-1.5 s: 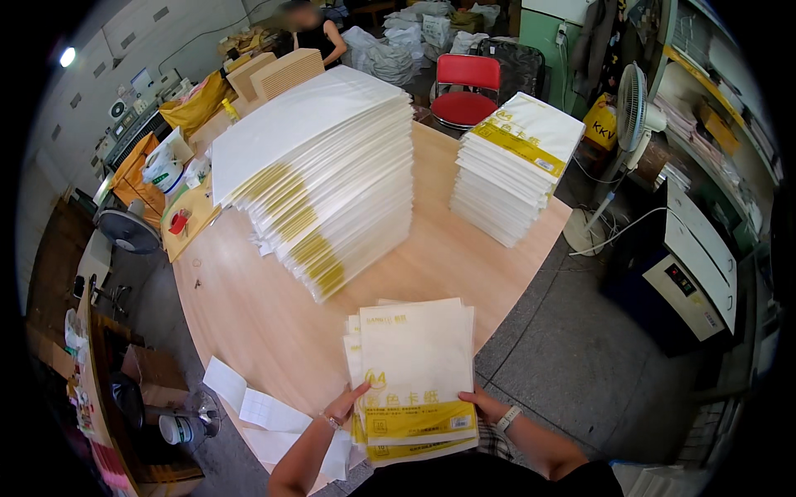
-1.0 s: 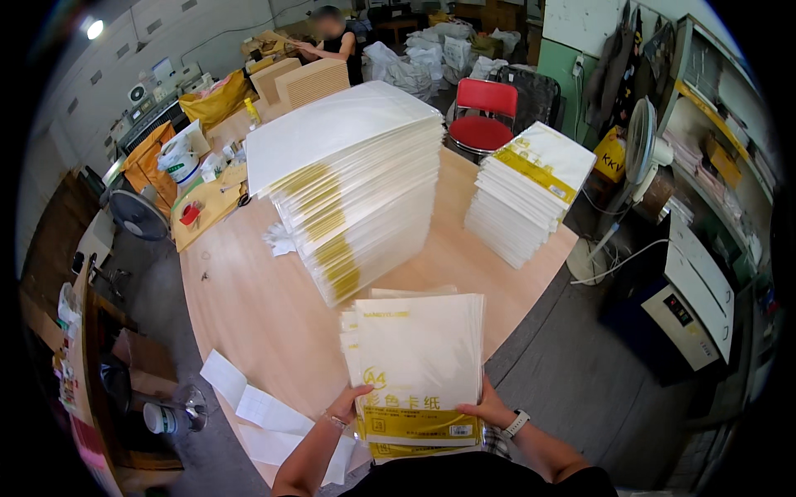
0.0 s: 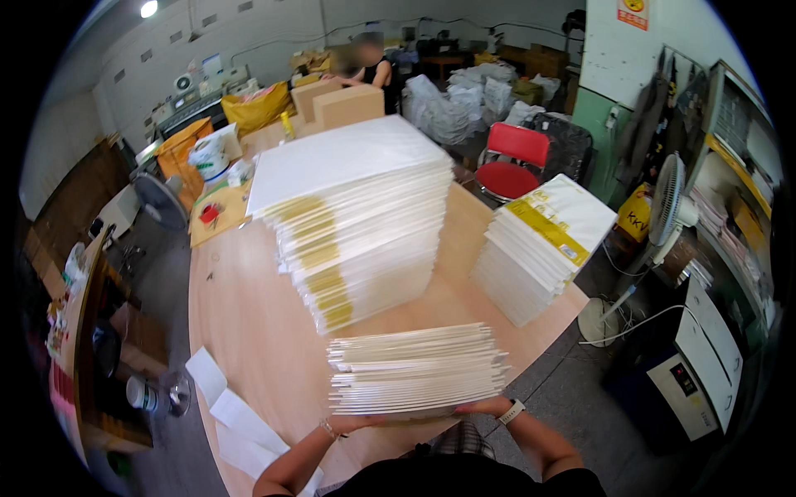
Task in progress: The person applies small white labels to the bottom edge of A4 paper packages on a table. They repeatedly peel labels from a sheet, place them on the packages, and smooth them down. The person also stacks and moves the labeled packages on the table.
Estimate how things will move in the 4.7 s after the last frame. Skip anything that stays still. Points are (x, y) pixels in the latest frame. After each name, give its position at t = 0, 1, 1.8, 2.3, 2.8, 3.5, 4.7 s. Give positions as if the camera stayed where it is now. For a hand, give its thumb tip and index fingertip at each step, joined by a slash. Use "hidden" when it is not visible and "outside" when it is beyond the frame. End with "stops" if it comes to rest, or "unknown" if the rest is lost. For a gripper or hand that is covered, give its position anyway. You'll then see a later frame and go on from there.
stack of wrapped A4 paper packages: (417, 372) (560, 201) (559, 158) (570, 197) (572, 219) (563, 221) (567, 200)
left hand: (381, 424)/(381, 401) (565, 242)/(546, 235) (573, 125)/(555, 135) (561, 149)/(560, 159) (560, 178)/(556, 191) (549, 172)/(530, 182) (263, 171)/(288, 197)
right hand: (455, 412)/(456, 375) (580, 145)/(553, 158) (584, 126)/(559, 136) (622, 178)/(597, 190) (620, 215)/(596, 227) (609, 225)/(592, 243) (423, 133)/(405, 145)

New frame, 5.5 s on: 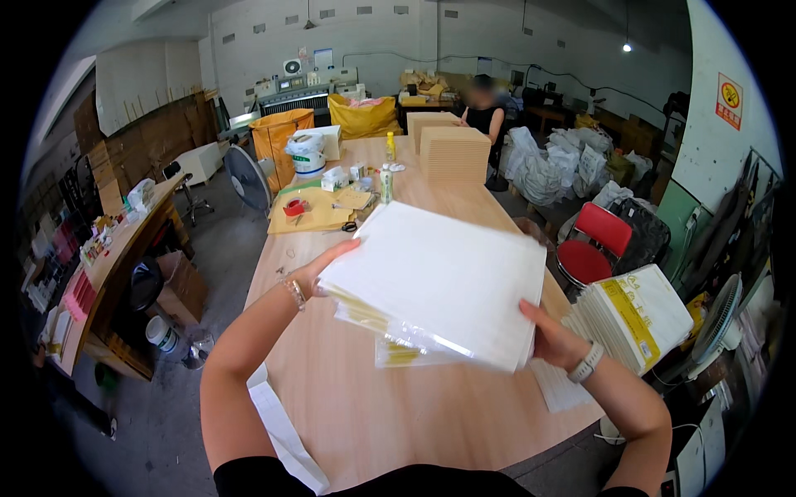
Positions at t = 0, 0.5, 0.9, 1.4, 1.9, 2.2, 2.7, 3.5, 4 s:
stack of wrapped A4 paper packages: (435, 283) (435, 353) (419, 419) (442, 452) (441, 450) (453, 456) (433, 459) (355, 442) (327, 439)
white and yellow A4 paper package: hidden hidden hidden hidden (430, 438) (441, 444) (423, 447) (355, 441) (327, 438)
left hand: (360, 239)/(379, 251) (350, 364)/(351, 311) (354, 488)/(340, 443) (391, 496)/(380, 465) outside/(387, 469) (356, 468)/(369, 467) (381, 476)/(404, 477) (393, 487)/(363, 490) (363, 491)/(347, 488)
right hand: (531, 297)/(514, 298) (516, 389)/(509, 350) (502, 432)/(480, 410) (515, 428)/(503, 409) (493, 398)/(493, 416) (498, 408)/(498, 425) (491, 410)/(488, 423) (366, 381)/(352, 382) (339, 384)/(325, 382)

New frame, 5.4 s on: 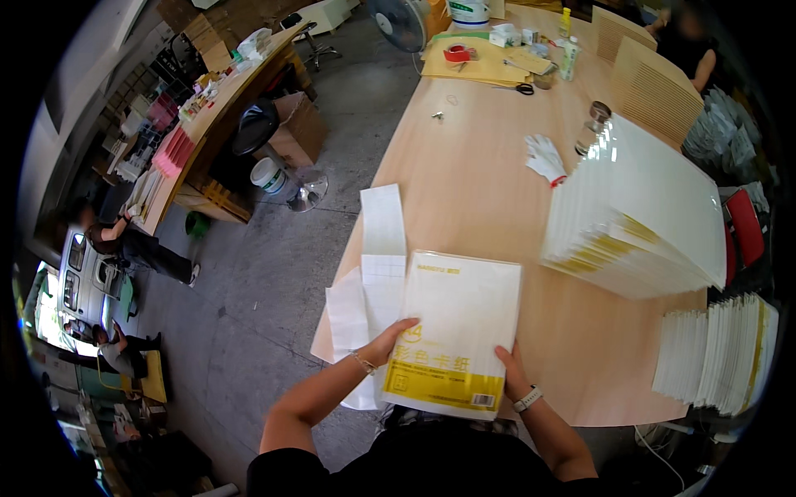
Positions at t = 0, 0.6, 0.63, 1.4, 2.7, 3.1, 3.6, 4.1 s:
long white label sheet: (371, 286) (371, 286) (371, 286) (374, 273) (389, 254) (384, 267) (385, 285) (383, 299)
small white barcode label: hidden hidden hidden hidden hidden hidden (446, 367) (481, 397)
left hand: (416, 320)/(430, 328) (344, 393)/(346, 362) (342, 402)/(345, 373) (305, 309)/(310, 309) (357, 293)/(359, 287) (374, 314)/(379, 314) (381, 345)/(387, 343) (407, 379)/(413, 376)
right hand: (496, 348)/(502, 329) (548, 345)/(544, 332) (555, 346)/(552, 334) (336, 333)/(335, 308) (401, 299)/(407, 295) (422, 312)/(419, 304) (457, 361)/(455, 358) (491, 397)/(493, 395)

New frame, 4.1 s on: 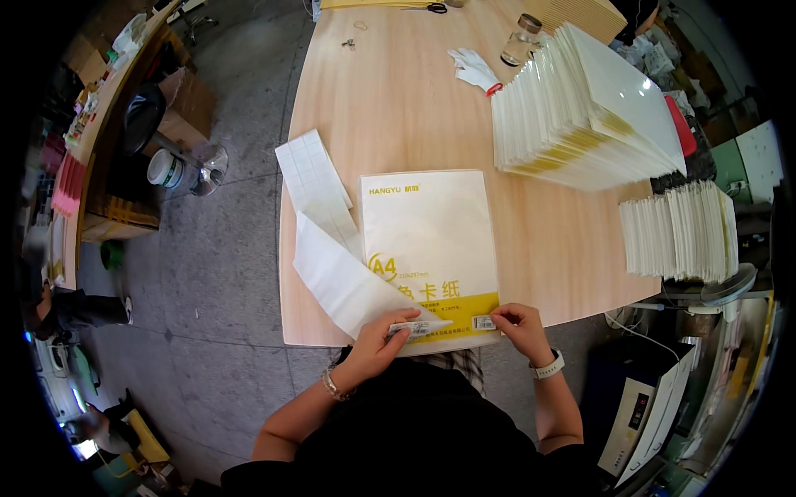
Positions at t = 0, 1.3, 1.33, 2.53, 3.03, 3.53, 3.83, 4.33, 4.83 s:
white and yellow A4 paper package: (429, 260) (428, 259) (429, 259) (535, 259) stops
small white barcode label: (484, 322) (482, 325) (481, 325) (558, 309) stops
small white barcode label: hidden hidden hidden hidden hidden (489, 309) (481, 329) (476, 329) (473, 329)
left hand: (407, 331)/(410, 325) (408, 334)/(411, 327) (407, 334)/(411, 327) (402, 317)/(408, 315) (403, 311)/(408, 314) (391, 305)/(397, 309) (398, 311)/(401, 315) stops
right hand: (494, 318)/(494, 316) (485, 320)/(497, 313) (487, 318)/(496, 314) (438, 315)/(438, 297) (446, 315)/(441, 303) (499, 305)/(500, 305) (489, 326)/(490, 325) (485, 327)/(486, 325) (479, 329)/(488, 321)

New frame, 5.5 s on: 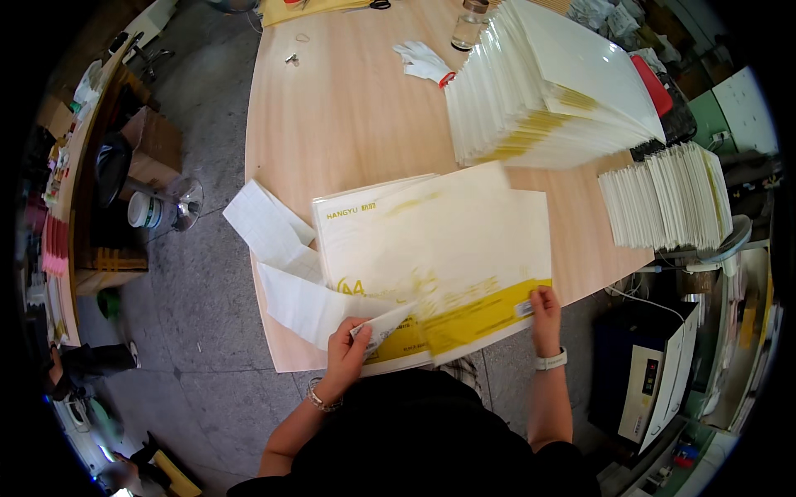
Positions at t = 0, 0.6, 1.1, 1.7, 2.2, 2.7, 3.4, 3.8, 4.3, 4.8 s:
white and yellow A4 paper package: (463, 258) (511, 245) (511, 245) (511, 245) (511, 245) (511, 245) (511, 245) hidden hidden hidden
white and yellow A4 paper package: (371, 267) (371, 267) (371, 267) (371, 267) (371, 267) (371, 267) (397, 268) (516, 246) (511, 250) (511, 250)
small white barcode label: (524, 308) (531, 304) (538, 300) (538, 300) (538, 300) (538, 300) (538, 300) hidden hidden hidden
small white barcode label: hidden hidden hidden (457, 322) (462, 329) (461, 330) (467, 326) (546, 295) stops
left hand: (367, 328)/(373, 326) (371, 332)/(380, 328) (362, 321)/(391, 320) (376, 331)/(390, 331) (376, 331)/(390, 331) (378, 331)/(390, 333) (373, 330)/(385, 331) (359, 326)/(374, 326) (362, 328)/(378, 324) (371, 344)/(368, 341)
right hand: (534, 293)/(531, 291) (504, 290)/(507, 275) (398, 330)/(392, 323) (466, 325)/(466, 319) (473, 326)/(474, 321) (471, 328)/(473, 322) (472, 316)/(476, 312) (549, 288)/(551, 285) (437, 322)/(428, 301) (407, 336)/(397, 318)

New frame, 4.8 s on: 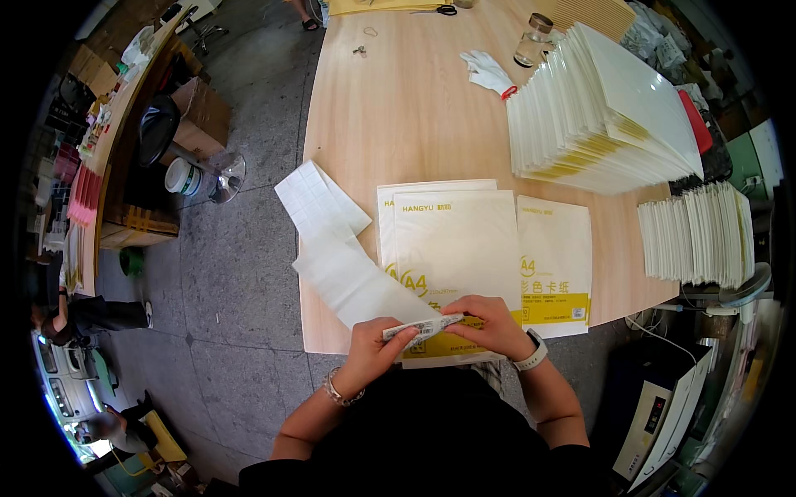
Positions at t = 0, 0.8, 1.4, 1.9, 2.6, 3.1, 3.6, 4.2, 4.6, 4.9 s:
long white label sheet: (342, 263) (341, 266) (346, 273) (354, 287) (357, 289) (362, 296) (362, 304) stops
white and yellow A4 paper package: (456, 273) (456, 273) (456, 273) (456, 273) (454, 273) (555, 269) stops
small white barcode label: hidden (500, 319) (503, 341) (502, 341) (505, 338) (583, 315) stops
left hand: (413, 333)/(410, 330) (426, 326)/(424, 321) (435, 330)/(433, 326) (434, 332)/(432, 328) (434, 331)/(431, 328) (425, 327)/(427, 320) (430, 326)/(435, 325) stops
right hand: (450, 330)/(444, 311) (504, 322)/(505, 318) (512, 338)/(514, 335) (512, 337)/(513, 335) (507, 334)/(513, 328) (584, 307)/(588, 304) (467, 323)/(466, 309) (503, 333)/(503, 331) stops

